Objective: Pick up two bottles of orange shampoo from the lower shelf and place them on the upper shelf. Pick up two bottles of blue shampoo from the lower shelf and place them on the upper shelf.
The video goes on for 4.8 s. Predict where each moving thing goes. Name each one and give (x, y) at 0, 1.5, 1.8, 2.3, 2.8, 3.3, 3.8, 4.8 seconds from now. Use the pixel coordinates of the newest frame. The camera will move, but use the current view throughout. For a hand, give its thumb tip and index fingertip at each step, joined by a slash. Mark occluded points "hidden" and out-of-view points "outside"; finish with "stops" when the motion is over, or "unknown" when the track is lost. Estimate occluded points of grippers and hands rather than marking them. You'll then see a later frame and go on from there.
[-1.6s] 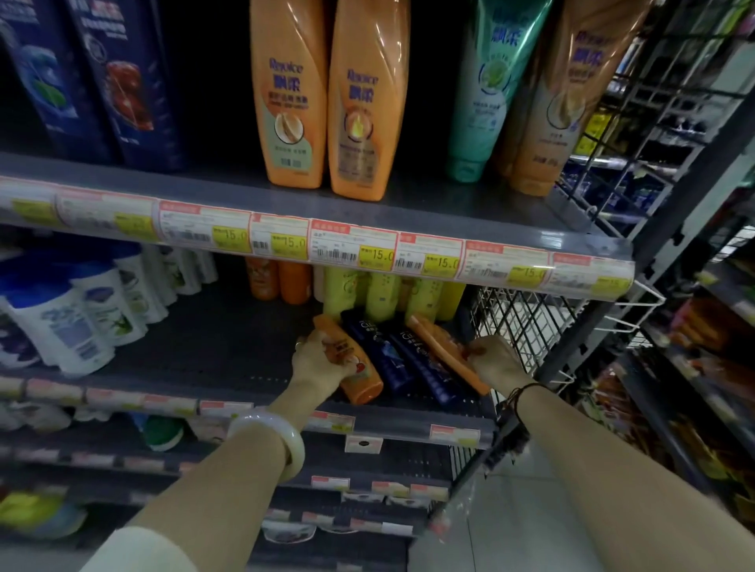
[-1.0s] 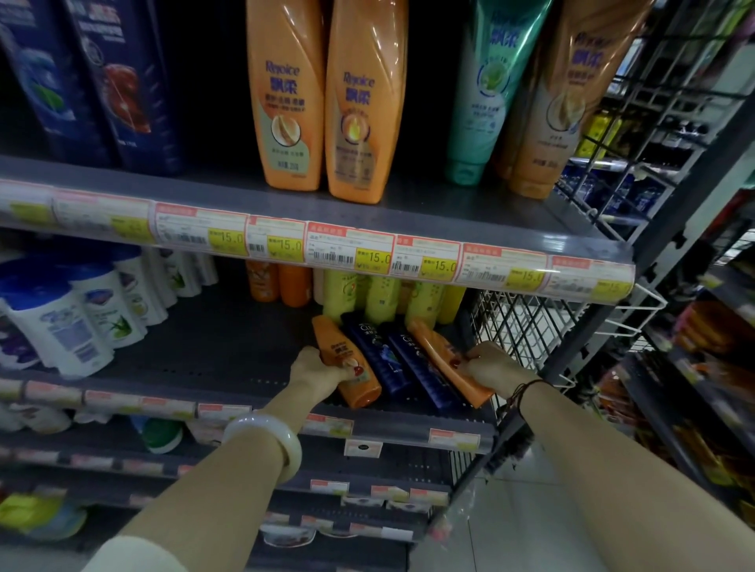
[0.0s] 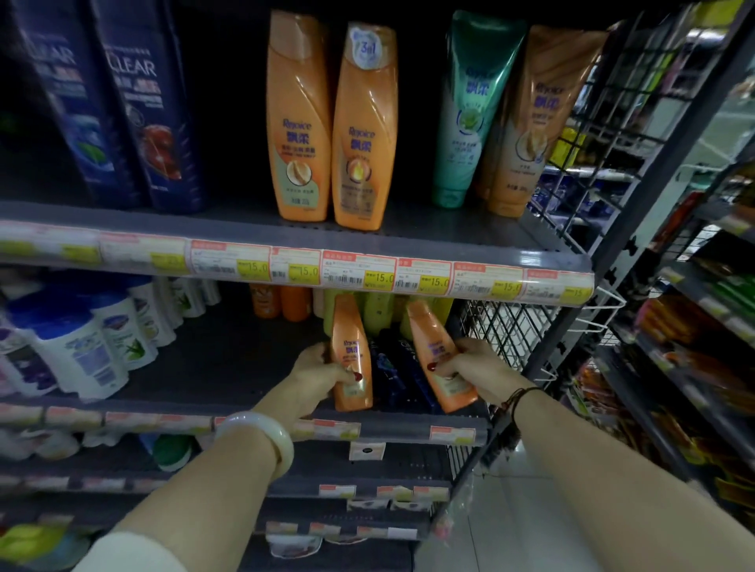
orange shampoo bottle: (350, 354) (273, 255) (276, 163) (305, 135) (306, 149) (309, 148) (290, 141) (290, 136)
orange shampoo bottle: (439, 356) (345, 276) (358, 182) (376, 142) (374, 158) (378, 159) (362, 152) (362, 145)
left hand: (359, 384)/(346, 356) (235, 305)/(266, 225) (242, 215)/(255, 138) (282, 184)/(284, 116) (294, 191)/(283, 138) (283, 196)/(277, 164) (252, 198)/(260, 149) (280, 418)/(292, 389)
right hand: (434, 376)/(437, 358) (304, 328)/(322, 254) (309, 224)/(334, 159) (333, 168)/(366, 109) (338, 182)/(383, 147) (350, 200)/(391, 175) (333, 211)/(367, 182) (353, 432)/(369, 406)

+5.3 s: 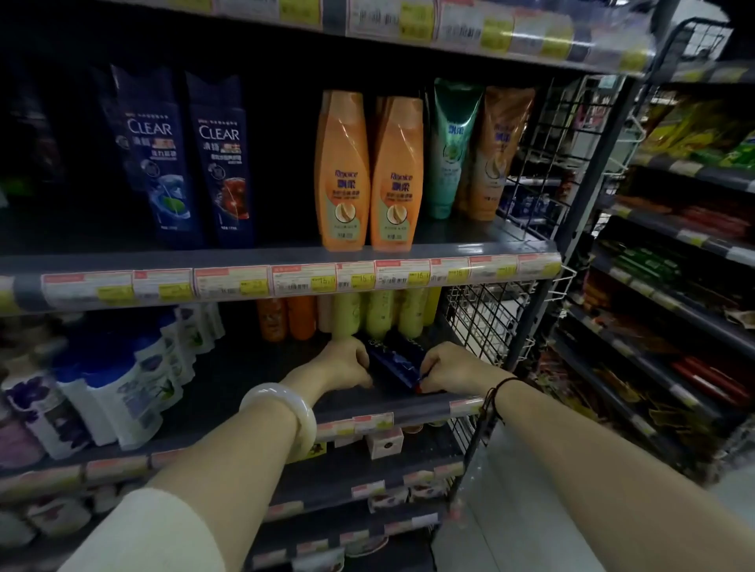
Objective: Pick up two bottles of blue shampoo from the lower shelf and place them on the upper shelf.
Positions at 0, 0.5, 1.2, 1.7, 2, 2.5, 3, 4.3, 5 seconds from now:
dark blue Clear shampoo bottle with blue emblem: (390, 364) (390, 364) (389, 358) (391, 359) (390, 354) (384, 356) (347, 388) (156, 148) (152, 164)
dark blue Clear shampoo bottle with red emblem: (412, 355) (412, 355) (427, 359) (428, 358) (424, 361) (417, 354) (388, 388) (234, 158) (226, 165)
left hand: (373, 385)/(371, 368) (396, 367)/(389, 356) (404, 362)/(388, 368) (408, 367)/(390, 364) (406, 373)/(387, 360) (394, 385)/(390, 353) (346, 417)/(348, 371) (166, 195)/(171, 138) (164, 209)/(155, 163)
right hand: (418, 388)/(420, 378) (432, 360)/(433, 348) (430, 358)/(435, 358) (421, 363)/(438, 361) (417, 368)/(425, 363) (416, 376)/(413, 360) (386, 418)/(379, 375) (236, 210)/(241, 151) (222, 210)/(249, 169)

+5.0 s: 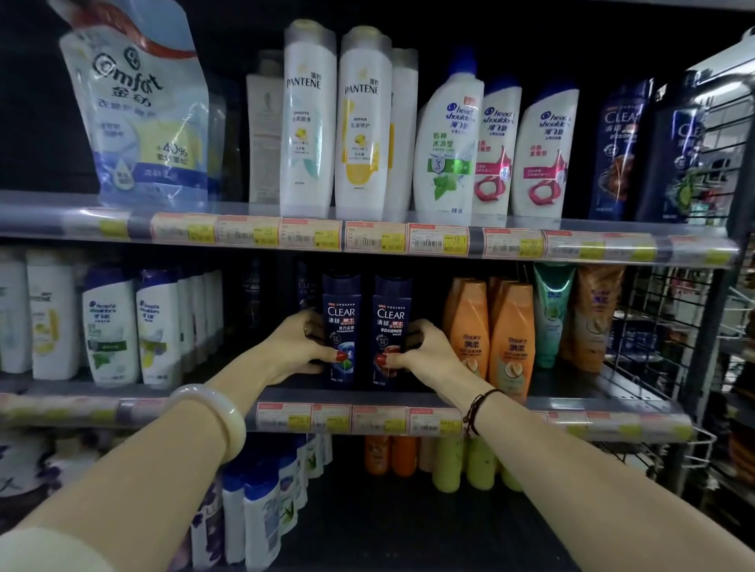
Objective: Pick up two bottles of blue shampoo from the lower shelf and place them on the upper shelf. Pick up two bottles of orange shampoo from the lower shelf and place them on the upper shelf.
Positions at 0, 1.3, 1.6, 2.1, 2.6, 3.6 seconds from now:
left hand: (341, 360)/(339, 327) (337, 386)/(335, 354) (338, 396)/(329, 359) (423, 435)/(429, 412) (463, 389)/(452, 359) (468, 382)/(446, 316)
right hand: (380, 361)/(396, 330) (397, 384)/(404, 355) (421, 394)/(423, 369) (500, 444)/(501, 424) (532, 396)/(541, 381) (501, 379)/(500, 334)

